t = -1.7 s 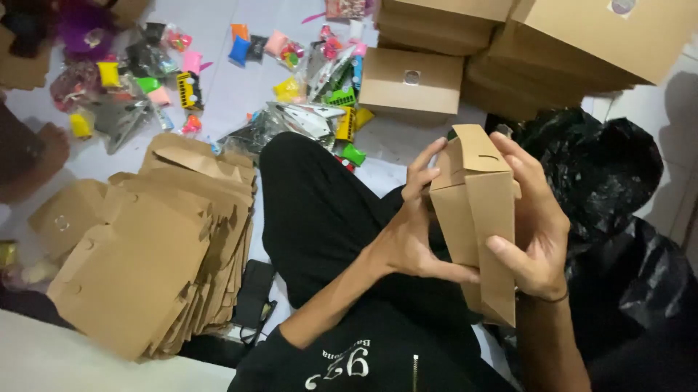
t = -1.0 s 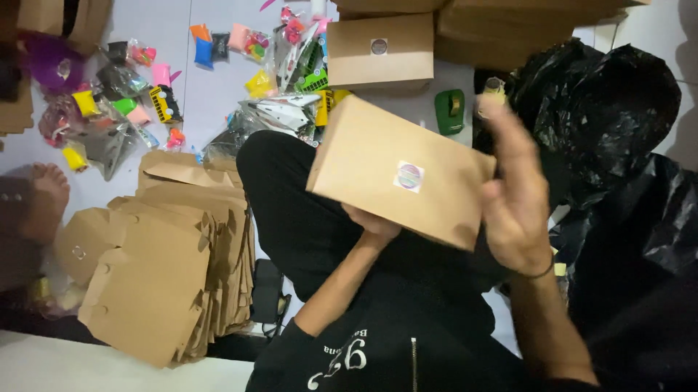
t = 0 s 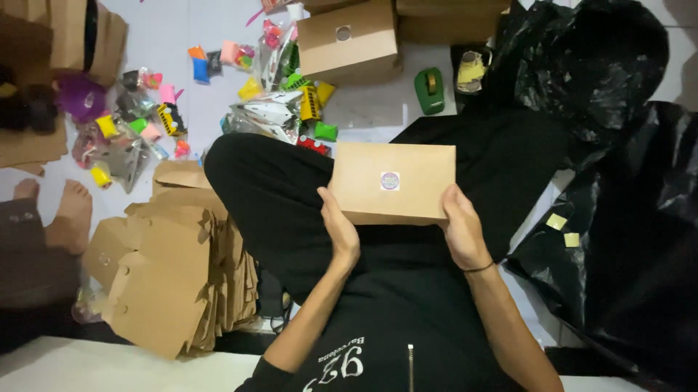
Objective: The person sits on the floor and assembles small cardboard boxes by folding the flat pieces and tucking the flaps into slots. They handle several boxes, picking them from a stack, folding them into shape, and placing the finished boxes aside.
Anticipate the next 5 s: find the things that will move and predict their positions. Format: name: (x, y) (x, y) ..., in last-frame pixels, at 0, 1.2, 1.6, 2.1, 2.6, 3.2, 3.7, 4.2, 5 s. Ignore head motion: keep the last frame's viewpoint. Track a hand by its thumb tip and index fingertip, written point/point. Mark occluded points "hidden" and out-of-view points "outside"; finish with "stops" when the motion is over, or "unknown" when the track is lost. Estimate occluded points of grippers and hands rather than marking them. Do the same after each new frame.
folded cardboard box with round sticker: (393, 183) (358, 114) (350, 113) (353, 103) stops
left hand: (320, 189)/(338, 168) (334, 151)/(324, 162) (369, 149)/(358, 162) (410, 75)/(415, 77) (421, 79)/(421, 85) (417, 63)/(424, 45) (420, 71)/(429, 49) (424, 85)/(429, 54) (432, 88)/(421, 88)
right hand: (453, 188)/(441, 177) (392, 103)/(400, 103) (383, 100)/(396, 105) (423, 91)/(431, 89) (436, 87)/(439, 85) (432, 95)/(431, 96) (433, 97)/(431, 97) (431, 96)/(431, 96) (436, 99)/(436, 100)

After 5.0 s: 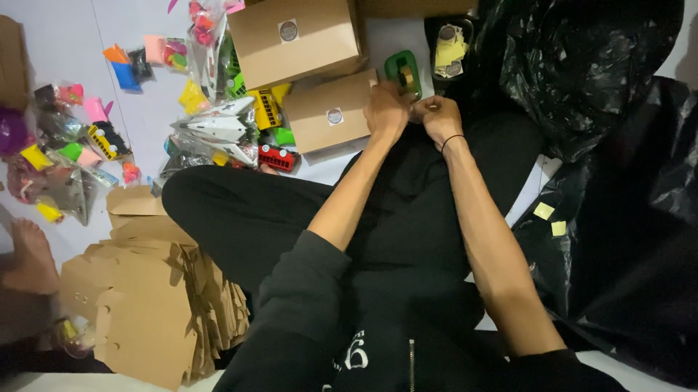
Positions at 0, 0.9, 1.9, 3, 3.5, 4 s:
folded cardboard box with round sticker: (330, 114) (322, 121) (343, 152) (273, 162) (295, 141) (295, 138)
left hand: (412, 94)/(400, 93) (386, 108)/(380, 109) (316, 181)/(291, 172) (255, 259)/(173, 212) (283, 218)/(198, 207) (275, 215)/(195, 203)
right hand: (416, 104)/(417, 104) (420, 113)/(423, 110) (388, 156)/(408, 142) (376, 215)/(380, 212) (329, 223)/(335, 210) (326, 222)/(364, 215)

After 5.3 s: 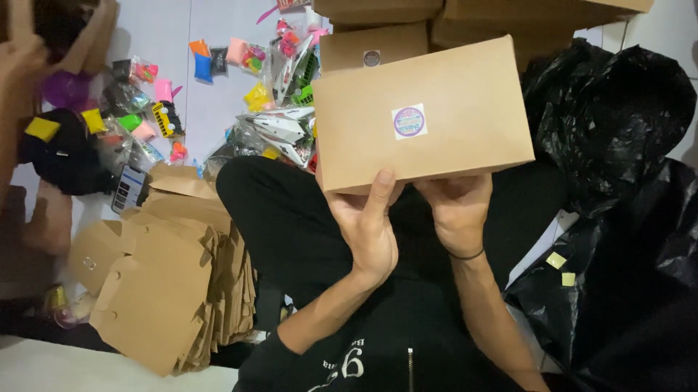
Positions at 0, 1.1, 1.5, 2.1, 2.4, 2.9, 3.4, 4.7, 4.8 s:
folded cardboard box with round sticker: (420, 118) (386, 162) (396, 207) (389, 77) (385, 69) (387, 54) stops
stack of flat cardboard blanks: (166, 292) (166, 292) (166, 292) (166, 292) (166, 292) (166, 292) (166, 292) (166, 292) (154, 302)
left hand: (389, 174)/(330, 145) (372, 214)/(298, 185) (389, 249)/(310, 226) (354, 106)/(321, 83) (350, 101)/(314, 70) (343, 96)/(306, 68) (318, 101)/(295, 83) (178, 313)/(124, 308) (197, 310)/(140, 297)
right hand: (407, 180)/(438, 157) (459, 207)/(418, 197) (415, 232)/(393, 208) (420, 105)/(430, 86) (414, 96)/(425, 74) (413, 93)/(426, 66) (410, 103)/(428, 77) (174, 239)/(183, 235) (181, 236)/(185, 230)

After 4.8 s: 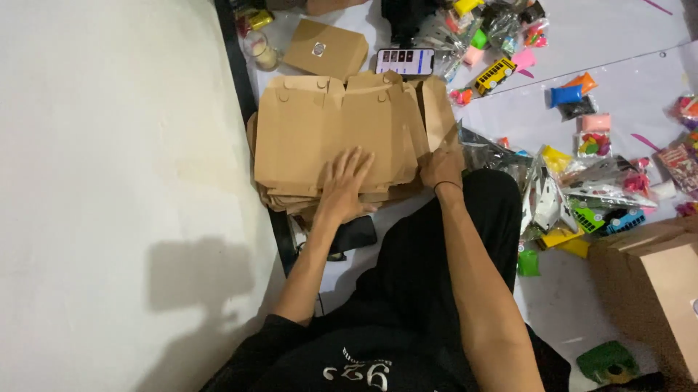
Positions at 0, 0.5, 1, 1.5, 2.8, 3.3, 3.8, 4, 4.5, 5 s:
large flat cardboard box blank: (436, 118) (435, 116) (433, 115) (431, 121) (613, 354) outside outside outside outside outside
small flat cardboard box blank: hidden hidden hidden hidden (596, 172) (563, 173) (347, 181) (400, 204) (430, 233) (430, 233)
stack of flat cardboard blanks: (333, 139) (326, 138) (323, 136) (316, 143) (392, 283) stops
left hand: (374, 211)/(374, 153) (365, 189)/(370, 153) (373, 186)/(360, 151) (359, 190)/(360, 151) (545, 242)/(524, 200) (474, 222)/(455, 219) (331, 201)/(339, 179) (420, 257)/(406, 216) outside outside
right hand: (431, 159)/(436, 158) (422, 161)/(429, 159) (419, 141)/(418, 147) (435, 135)/(432, 139) outside outside outside outside outside outside

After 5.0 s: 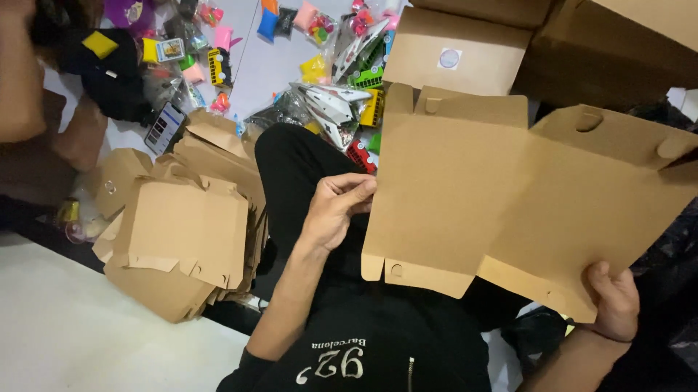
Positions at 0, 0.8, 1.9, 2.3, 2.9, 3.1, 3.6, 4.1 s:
large flat cardboard box blank: (507, 198) (492, 218) (590, 290) (506, 250) (524, 225) (524, 225) (524, 225) (502, 225)
left hand: (370, 186)/(376, 181) (351, 192)/(359, 191) (231, 170)/(235, 163) (367, 212)/(359, 206) (453, 203)/(445, 174) (439, 228)/(441, 184) (415, 214)/(416, 185) (424, 204)/(421, 179)
right hand: (600, 268)/(591, 253) (595, 287)/(587, 280) (627, 373)/(636, 346) (558, 306)/(565, 297) (446, 207)/(446, 190) (430, 227)/(436, 216) (457, 224)/(456, 215) (573, 262)/(585, 260)

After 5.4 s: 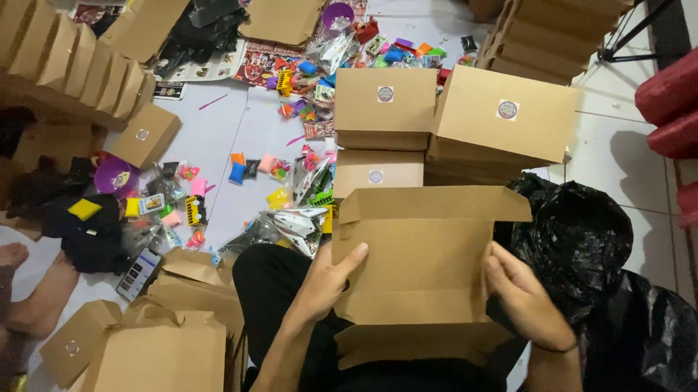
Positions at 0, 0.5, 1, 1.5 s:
left hand: (361, 250)/(371, 244) (331, 259)/(376, 262) (330, 265)/(373, 265) (378, 276)/(388, 279)
right hand: (486, 263)/(465, 259) (483, 267)/(463, 254) (475, 270)/(455, 260) (462, 278)/(450, 270)

